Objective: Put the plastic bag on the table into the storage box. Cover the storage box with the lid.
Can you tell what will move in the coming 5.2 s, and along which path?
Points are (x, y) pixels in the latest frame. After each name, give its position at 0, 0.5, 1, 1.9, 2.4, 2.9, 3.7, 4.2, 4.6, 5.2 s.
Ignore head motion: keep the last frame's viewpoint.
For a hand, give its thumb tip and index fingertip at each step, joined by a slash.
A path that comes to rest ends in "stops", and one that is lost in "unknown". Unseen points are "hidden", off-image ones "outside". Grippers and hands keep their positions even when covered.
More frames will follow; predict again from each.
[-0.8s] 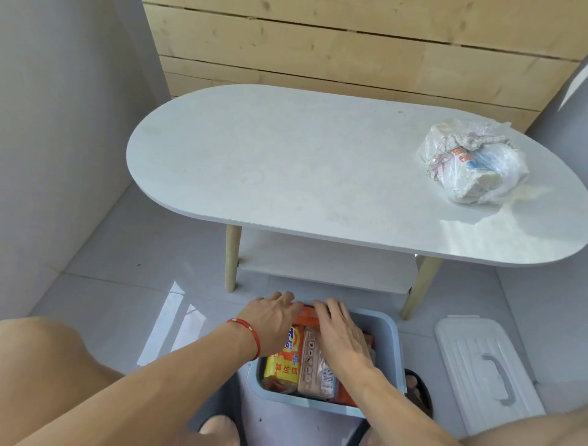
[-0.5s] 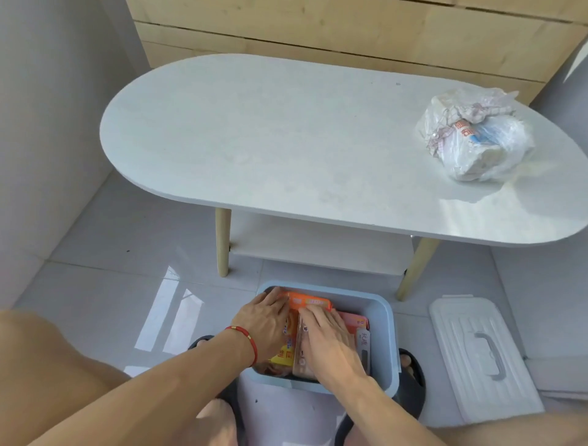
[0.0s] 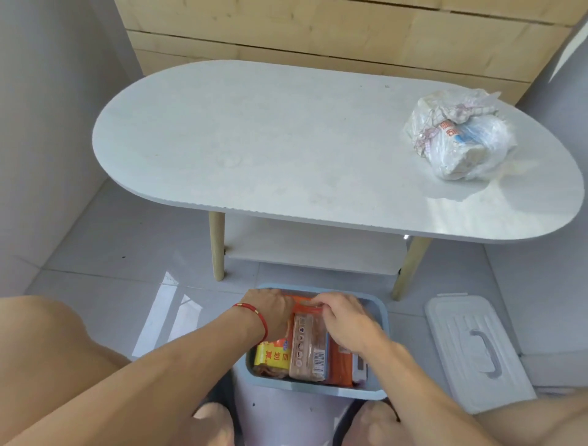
knotted white plastic bag: (460, 134) (460, 134) (453, 142) (351, 333) (352, 348) (352, 348) (352, 348) (352, 348) (352, 348) hidden
white lid with gray handle: (479, 352) (479, 352) (479, 352) (479, 352) (479, 352) (479, 352) (461, 341) (472, 341) (487, 380) (320, 340)
left hand: (287, 314)/(290, 304) (352, 177)/(377, 171) (337, 166)/(351, 151) (296, 335)/(295, 335) (324, 341)/(337, 309) (350, 358)/(367, 299) (355, 360)/(368, 304) (355, 359)/(366, 305) (360, 296)/(355, 289) (256, 312)/(245, 314)
right hand: (329, 304)/(308, 299) (452, 142)/(439, 130) (421, 141)/(471, 110) (332, 330)/(379, 305) (401, 318)/(406, 321) (476, 379)/(502, 411) (451, 371)/(511, 349) (492, 344)/(512, 336) (521, 350)/(513, 342) (370, 309)/(381, 293)

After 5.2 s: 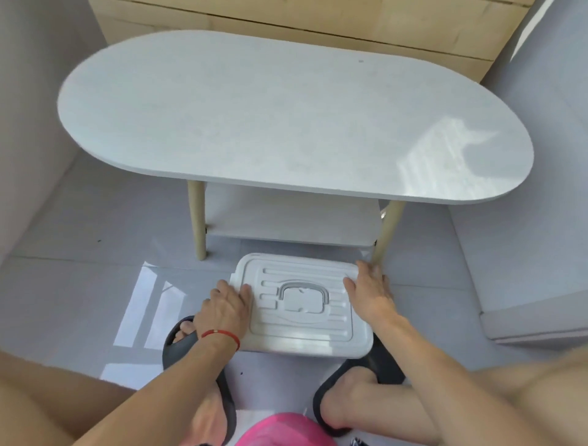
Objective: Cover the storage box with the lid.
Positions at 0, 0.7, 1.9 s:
left hand: (241, 283)/(229, 287) (326, 324)/(325, 283) (233, 293)/(231, 306)
right hand: (349, 276)/(358, 262) (360, 296)/(371, 299) (357, 304)/(370, 310)

